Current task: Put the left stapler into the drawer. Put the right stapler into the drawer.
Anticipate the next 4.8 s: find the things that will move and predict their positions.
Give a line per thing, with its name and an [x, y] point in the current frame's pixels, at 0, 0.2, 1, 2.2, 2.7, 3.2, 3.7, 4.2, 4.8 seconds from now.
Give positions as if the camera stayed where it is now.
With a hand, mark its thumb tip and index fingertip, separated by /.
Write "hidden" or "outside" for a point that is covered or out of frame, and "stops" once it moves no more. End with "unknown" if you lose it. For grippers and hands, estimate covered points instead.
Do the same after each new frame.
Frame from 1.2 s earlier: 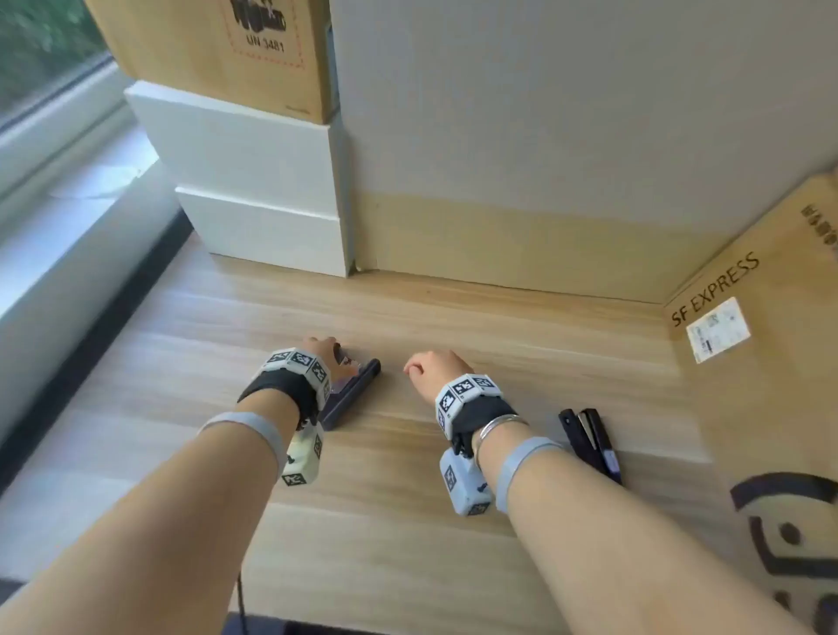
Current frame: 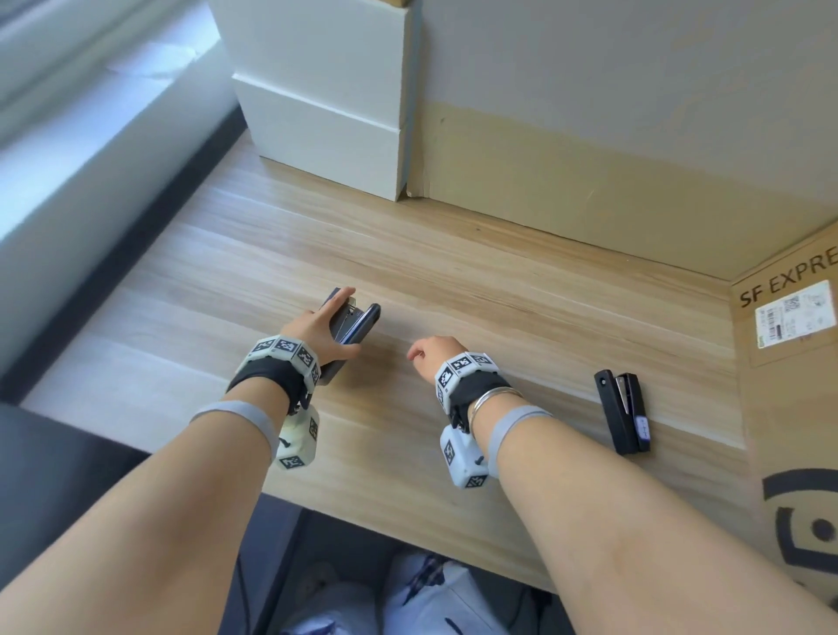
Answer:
larger black stapler: [344, 335] [300, 346] [56, 523] [166, 520] [155, 520] hidden hidden hidden hidden
slim black stapler: [623, 411] [623, 411] [623, 411] [623, 411] [623, 411] [623, 411] [623, 411] [616, 396] [506, 383]
left hand: [359, 347]/[354, 288] [315, 362]/[307, 295] [46, 507]/[59, 474] [164, 540]/[141, 526] [155, 527]/[132, 510] [132, 463]/[129, 460] [321, 366]/[317, 358] [438, 349]/[436, 350] [360, 359]/[363, 364]
right hand: [425, 353]/[408, 358] [392, 370]/[379, 373] [247, 396]/[249, 387] [244, 394]/[235, 357] [243, 393]/[235, 356] [272, 400]/[267, 381] [483, 367]/[479, 354] [605, 410]/[643, 379] [496, 407]/[529, 382]

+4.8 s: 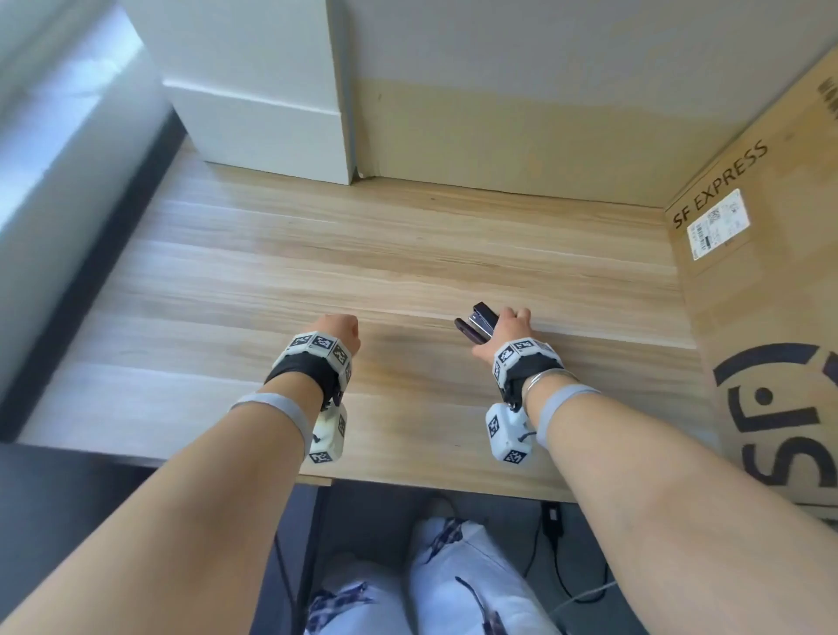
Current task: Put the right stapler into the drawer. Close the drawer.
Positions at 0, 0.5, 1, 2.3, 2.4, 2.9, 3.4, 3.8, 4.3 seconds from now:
slim black stapler: [483, 331] [276, 394] [179, 523] [234, 551] [234, 551] [234, 551] [234, 551] [234, 551] hidden
gray drawer with wooden front: [281, 570] [281, 570] [281, 570] [281, 570] [281, 570] [281, 570] [281, 570] [256, 512] [268, 482]
left hand: [345, 334]/[349, 339] [162, 426]/[177, 427] [85, 562]/[108, 559] [130, 606]/[144, 603] [120, 617]/[134, 613] outside outside [158, 626]/outside [188, 502]/[186, 524]
right hand: [478, 352]/[503, 325] [270, 426]/[290, 384] [160, 538]/[192, 500] [234, 503]/[244, 497] [216, 492]/[221, 490] [263, 400]/[256, 374] [284, 405]/[276, 368] stops

